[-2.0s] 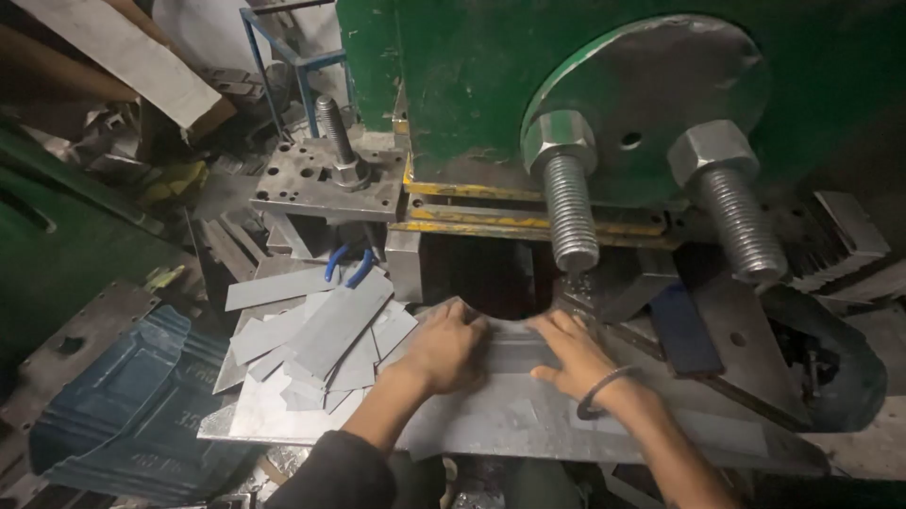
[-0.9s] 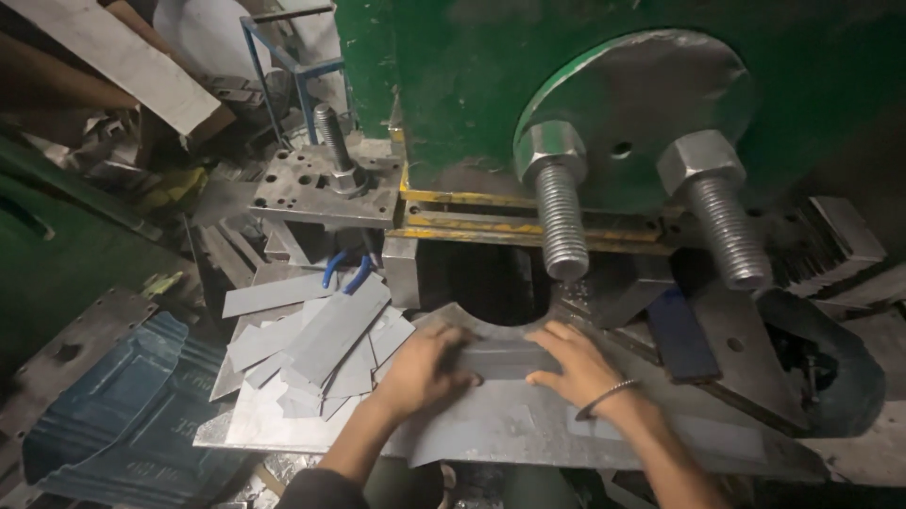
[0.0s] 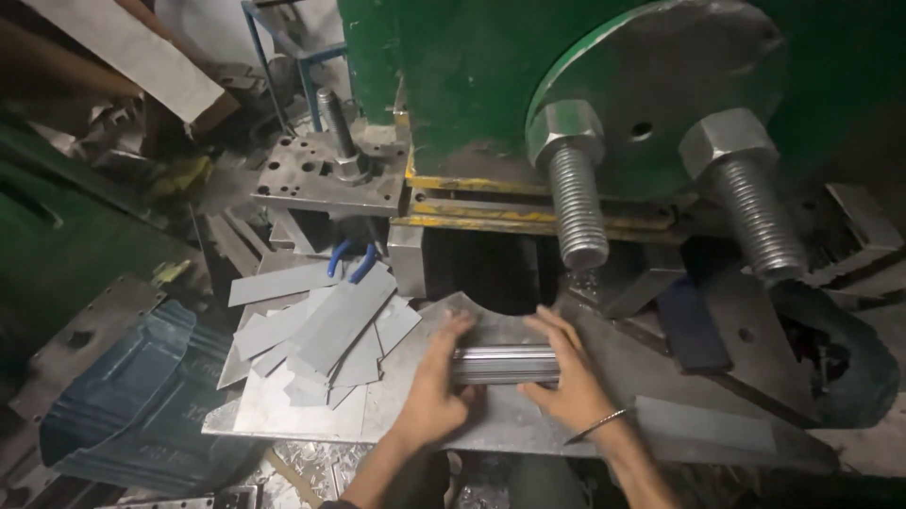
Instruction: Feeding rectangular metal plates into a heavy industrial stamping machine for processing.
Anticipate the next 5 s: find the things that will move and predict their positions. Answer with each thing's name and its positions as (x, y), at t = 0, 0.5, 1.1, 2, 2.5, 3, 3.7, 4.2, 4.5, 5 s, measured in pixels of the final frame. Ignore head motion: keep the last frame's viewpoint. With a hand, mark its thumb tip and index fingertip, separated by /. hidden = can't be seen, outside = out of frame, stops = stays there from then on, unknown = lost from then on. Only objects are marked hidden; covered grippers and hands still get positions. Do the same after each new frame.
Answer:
stack of grey metal plates: (505, 365) (511, 358) (515, 355) (502, 351) (498, 351) (491, 349) (498, 349) (492, 337) (487, 348) (491, 349)
grey metal plate with handwriting: (480, 435) (480, 435) (480, 435) (480, 435) (469, 435) (488, 371) hidden hidden hidden hidden
long light grey metal plate: (348, 320) (348, 320) (348, 320) (320, 320) stops
left hand: (465, 392)/(474, 322) (473, 381)/(477, 340) (480, 359)/(482, 349) (287, 343)/(287, 344) (460, 457)/(457, 400) (428, 387)/(439, 369) (461, 375)/(454, 313) (442, 358)/(453, 323) (444, 371)/(450, 334) (444, 367)/(454, 337)
right hand: (527, 390)/(527, 322) (539, 375)/(536, 337) (538, 373)/(534, 338) (535, 369)/(532, 337) (533, 372)/(534, 335) (539, 374)/(527, 331) (536, 372)/(527, 321) (520, 355)/(525, 316) (513, 367)/(517, 330) (521, 366)/(516, 331)

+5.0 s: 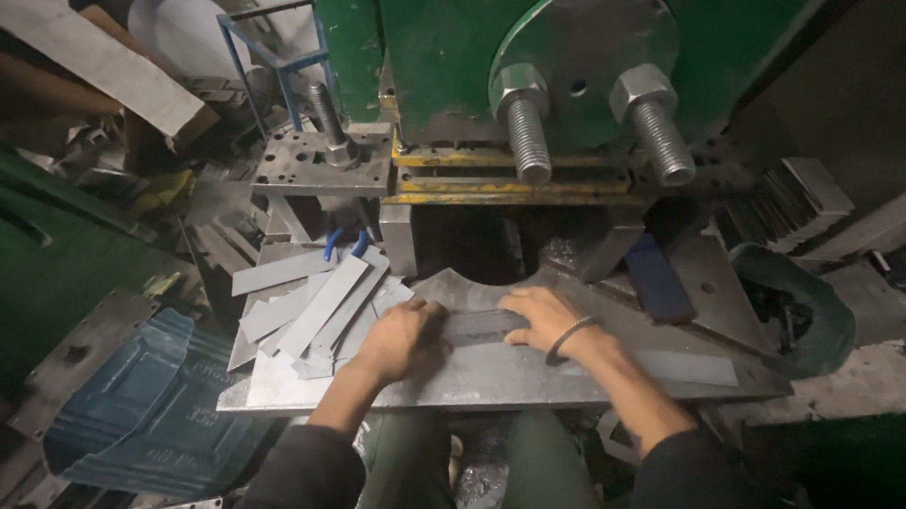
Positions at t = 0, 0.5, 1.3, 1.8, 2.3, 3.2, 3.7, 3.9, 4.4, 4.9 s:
stack of grey metal plates: (478, 327) (475, 401) (442, 398) (418, 395) (426, 384) (424, 384) (426, 386) (426, 384) (428, 380) (421, 344)
grey metal plate with handwriting: hidden hidden (455, 389) (447, 389) (487, 256) (494, 259) (495, 181) (493, 179) (510, 175) (541, 242)
left hand: (435, 345)/(443, 318) (490, 442)/(490, 415) (456, 427)/(468, 428) (448, 419)/(435, 420) (440, 404)/(437, 413) (443, 406)/(445, 416) (445, 408)/(452, 419) (447, 406)/(431, 424) (440, 402)/(447, 403) (440, 366)/(447, 369)
right hand: (508, 341)/(502, 310) (512, 363)/(493, 348) (470, 396)/(477, 378) (461, 382)/(463, 379) (505, 273)/(509, 264) (513, 255)/(512, 265) (513, 196)/(513, 197) (512, 183)/(513, 190) (528, 185)/(526, 185) (523, 189)/(525, 185)

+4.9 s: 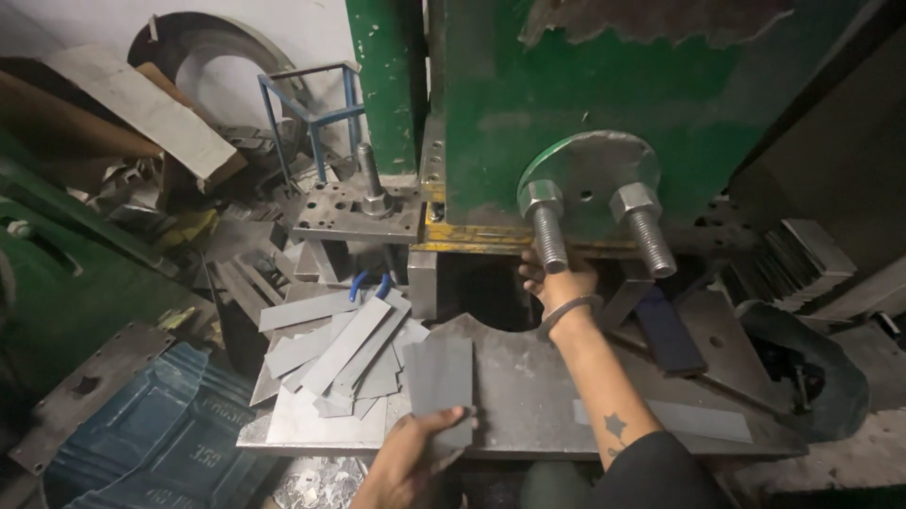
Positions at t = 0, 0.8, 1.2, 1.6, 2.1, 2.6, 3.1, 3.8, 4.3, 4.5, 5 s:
grey metal plate with handwriting: (559, 299) (609, 410) (609, 410) (609, 410) (609, 410) (609, 410) (609, 410) hidden hidden hidden hidden
grey metal plate: hidden hidden (497, 357) (517, 243) (520, 236) (526, 235) (532, 235) (598, 412) stops
grey metal plate: hidden hidden hidden hidden hidden hidden hidden (475, 389) (537, 251) (524, 241) (524, 240)
left hand: (459, 413)/(464, 417) (456, 414)/(456, 414) (458, 407)/(465, 415) (457, 407)/(466, 410) (454, 401)/(463, 407) (450, 396)/(466, 404) (449, 405)/(461, 405) (461, 412)/(451, 414) stops
right hand: (541, 247)/(543, 244) (591, 405)/(590, 418) (504, 369)/(500, 366) (530, 256)/(525, 254) (538, 244)/(539, 242) (540, 239)/(539, 268) (555, 262)/(548, 242) (486, 390)/(484, 392) (536, 268)/(542, 267) (533, 251)/(532, 254) (538, 246)/(541, 251)

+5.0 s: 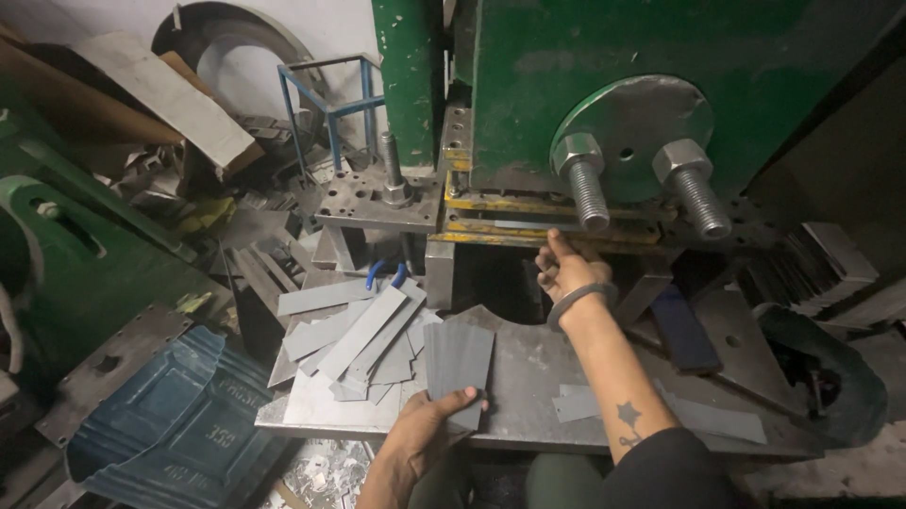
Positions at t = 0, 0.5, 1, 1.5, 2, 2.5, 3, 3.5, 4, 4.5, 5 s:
grey metal plate: (541, 226) (555, 242) (571, 261) (609, 390) (609, 390) (609, 390) (609, 390) (609, 390) hidden hidden hidden
grey metal plate: hidden hidden hidden hidden (549, 278) (533, 224) (542, 224) (574, 301) (605, 373) (603, 390) (603, 390)
grey metal plate: hidden hidden hidden hidden hidden hidden hidden hidden hidden (490, 372) (542, 226)
right hand: (554, 233)/(557, 238) (554, 235)/(556, 235) (572, 273)/(572, 271) (558, 385)/(558, 387) (546, 289)/(555, 291) (548, 235)/(550, 235) (559, 234)/(561, 238) (561, 234)/(561, 234) (613, 385)/(609, 383) (496, 370)/(493, 369) (554, 238)/(553, 242)

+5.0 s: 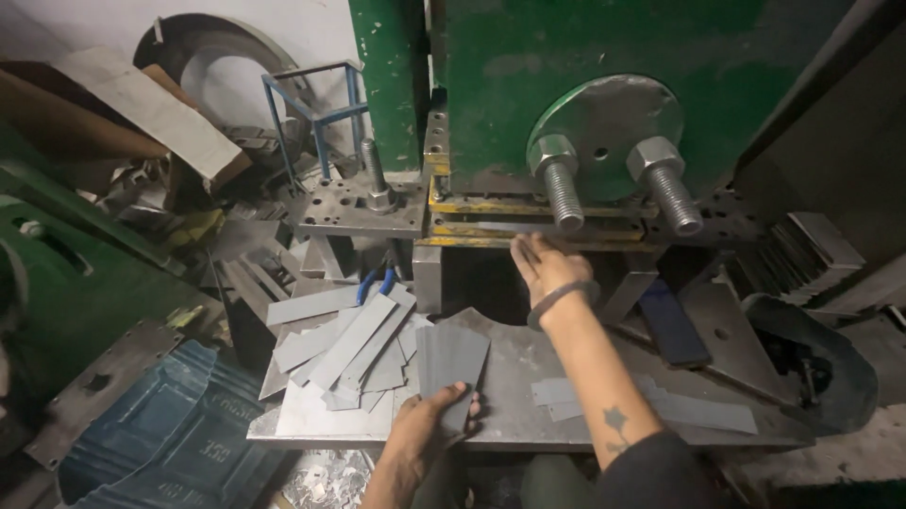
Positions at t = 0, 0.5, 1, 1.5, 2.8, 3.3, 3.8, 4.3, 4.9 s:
grey metal plate: (527, 228) (525, 227) (527, 226) hidden (594, 390) stops
grey metal plate: hidden hidden hidden hidden (543, 250) (521, 227) (526, 227) (531, 225) (545, 252)
right hand: (540, 239)/(539, 242) (542, 233)/(542, 236) (544, 231)/(542, 266) (549, 232)/(544, 234) (542, 259)/(545, 264) (536, 236)/(536, 238) (544, 238)/(543, 240) (547, 232)/(548, 240) (568, 265)/(564, 263)

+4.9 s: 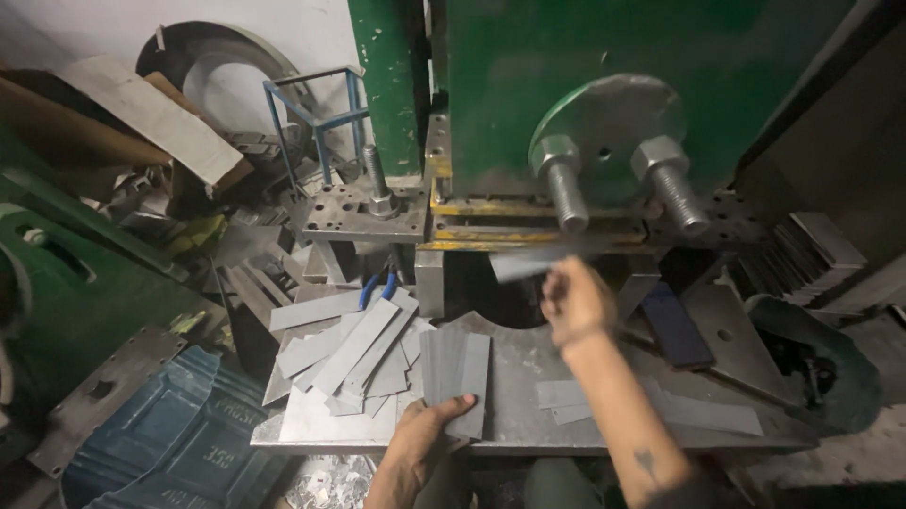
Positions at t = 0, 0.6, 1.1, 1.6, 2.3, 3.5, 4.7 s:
stack of grey metal plates: (454, 379) (504, 404) hidden hidden (473, 403) stops
grey metal plate: (545, 259) hidden hidden hidden (616, 422) (616, 422) hidden
grey metal plate: hidden hidden hidden (719, 414) (548, 257) hidden (614, 413)
left hand: (469, 400)/(455, 409) (504, 434)/(511, 436) unknown
right hand: (568, 272)/(564, 270) (569, 422)/(566, 432) unknown

